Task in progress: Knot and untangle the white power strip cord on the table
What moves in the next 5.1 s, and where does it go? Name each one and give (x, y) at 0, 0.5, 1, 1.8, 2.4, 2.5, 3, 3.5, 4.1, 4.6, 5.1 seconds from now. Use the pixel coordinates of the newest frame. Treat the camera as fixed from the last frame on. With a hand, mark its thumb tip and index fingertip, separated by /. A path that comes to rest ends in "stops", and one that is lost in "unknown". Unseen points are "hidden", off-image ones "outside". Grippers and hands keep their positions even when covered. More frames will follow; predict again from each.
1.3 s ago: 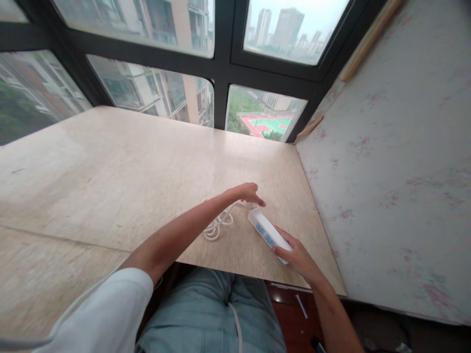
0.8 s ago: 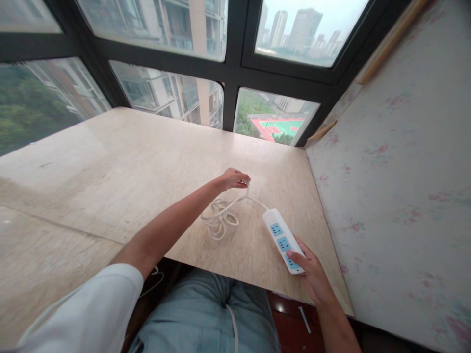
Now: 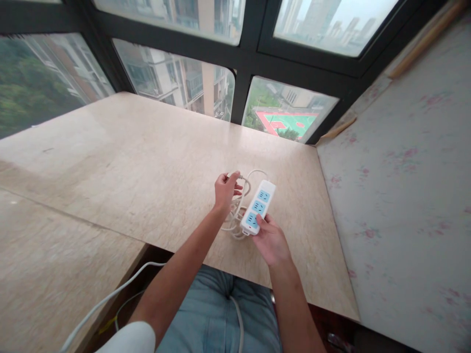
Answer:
white power strip with cord: (258, 207) (254, 195) (250, 196) (247, 205) (246, 215) (257, 210) (304, 200) (283, 200) (238, 213) (200, 207) (176, 202)
left hand: (238, 172)/(234, 177) (230, 183)/(231, 190) (230, 194)/(231, 199) (221, 190)/(226, 195) (215, 183)/(216, 183) (205, 182)/(204, 181) (181, 179)/(179, 179) (165, 191)/(164, 190) (198, 223)/(199, 220) (182, 214)/(182, 213) (176, 223)/(173, 219)
right hand: (257, 214)/(258, 210) (249, 198)/(250, 198) (245, 195)/(248, 191) (254, 211)/(252, 200) (252, 226)/(238, 215) (260, 229)/(258, 203) (330, 201)/(326, 203) (303, 203)/(305, 206) (232, 225)/(247, 217) (199, 233)/(202, 215) (172, 236)/(170, 213)

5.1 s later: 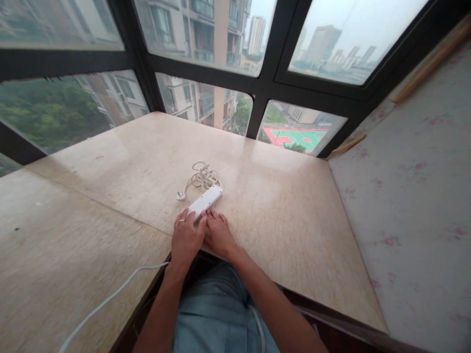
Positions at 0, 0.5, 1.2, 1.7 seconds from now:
left hand: (206, 221)/(204, 217) (242, 233)/(239, 221) (277, 230)/(280, 230) (275, 229)/(280, 230)
right hand: (201, 234)/(199, 213) (271, 220)/(265, 215) (316, 224)/(312, 221) (316, 225)/(312, 222)

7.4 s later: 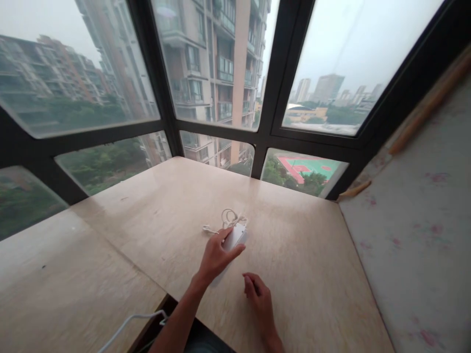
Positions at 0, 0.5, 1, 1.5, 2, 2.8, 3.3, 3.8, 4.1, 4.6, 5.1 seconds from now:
white power strip with cord: (233, 242) (229, 275) (203, 261) (198, 256) (198, 253) (202, 251) stops
left hand: (242, 246)/(235, 229) (241, 264)/(239, 248) (215, 260)/(215, 245) (210, 256)/(217, 241) (211, 253)/(215, 240) (253, 265)/(256, 248) (254, 264)/(256, 259) (258, 267)/(260, 263) (251, 270)/(259, 263) (252, 261)/(258, 263) (258, 268)/(262, 265)
right hand: (248, 278)/(243, 277) (312, 280)/(292, 258) (280, 271)/(273, 258) (286, 273)/(285, 258) (269, 277)/(282, 262) (269, 281)/(279, 265) (265, 289)/(267, 271) (273, 284)/(282, 269) (278, 284)/(279, 276) (277, 284)/(276, 280) (247, 321)/(256, 293)

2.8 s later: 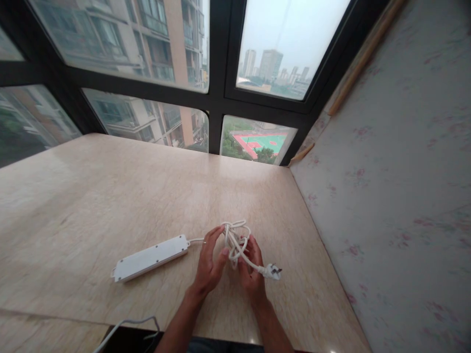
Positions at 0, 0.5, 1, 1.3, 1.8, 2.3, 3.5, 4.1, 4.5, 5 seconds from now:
white power strip with cord: (152, 258) (159, 257) (158, 258) (156, 258) (155, 257) (158, 258) (159, 263) (161, 252) stops
left hand: (224, 249)/(225, 230) (225, 246)/(226, 241) (229, 248)/(231, 243) (222, 254)/(230, 243) (223, 244)/(229, 243) (231, 250)/(234, 244) (226, 248)/(218, 232) (221, 244)/(217, 235) (222, 240)/(223, 232) (226, 233)/(226, 230)
right hand: (242, 258)/(251, 238) (239, 267)/(240, 250) (247, 259)/(254, 241) (251, 257)/(251, 248) (250, 258)/(249, 253) (225, 307)/(231, 275) (272, 202)/(270, 207) (260, 204)/(258, 207) (261, 216)/(260, 210) (261, 222)/(264, 214)

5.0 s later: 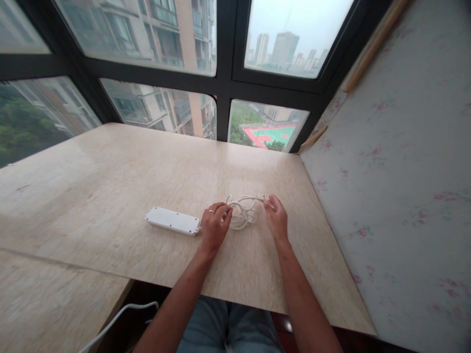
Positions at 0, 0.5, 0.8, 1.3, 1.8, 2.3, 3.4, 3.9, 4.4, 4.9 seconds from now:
left hand: (230, 210)/(230, 208) (232, 209)/(231, 207) (236, 207)/(232, 205) (236, 205)/(235, 207) (235, 207)/(235, 209) (238, 208)/(236, 207) (241, 207)/(240, 206) (240, 208)/(240, 209) (237, 209)/(236, 208) (237, 212)/(236, 213)
right hand: (265, 202)/(269, 195) (243, 213)/(242, 211) (243, 209)/(243, 213) (244, 206)/(246, 215) (244, 206)/(246, 214) (243, 207)/(244, 213) (246, 209)/(244, 211) (247, 209)/(246, 212) stops

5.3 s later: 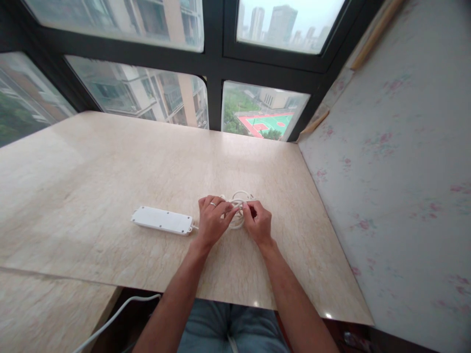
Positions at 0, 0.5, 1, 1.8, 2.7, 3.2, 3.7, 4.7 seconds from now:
left hand: (237, 208)/(232, 210) (226, 210)/(222, 214) (237, 211)/(233, 203) (231, 213)/(237, 213) (237, 213)/(239, 212) (240, 217)/(239, 222) (235, 222)/(233, 230) (186, 208)/(186, 208)
right hand: (245, 206)/(244, 209) (251, 201)/(251, 208) (249, 204)/(249, 209) (249, 204)/(250, 212) (248, 208)/(249, 217) (250, 209)/(247, 216) (249, 208)/(249, 219) (252, 206)/(255, 219)

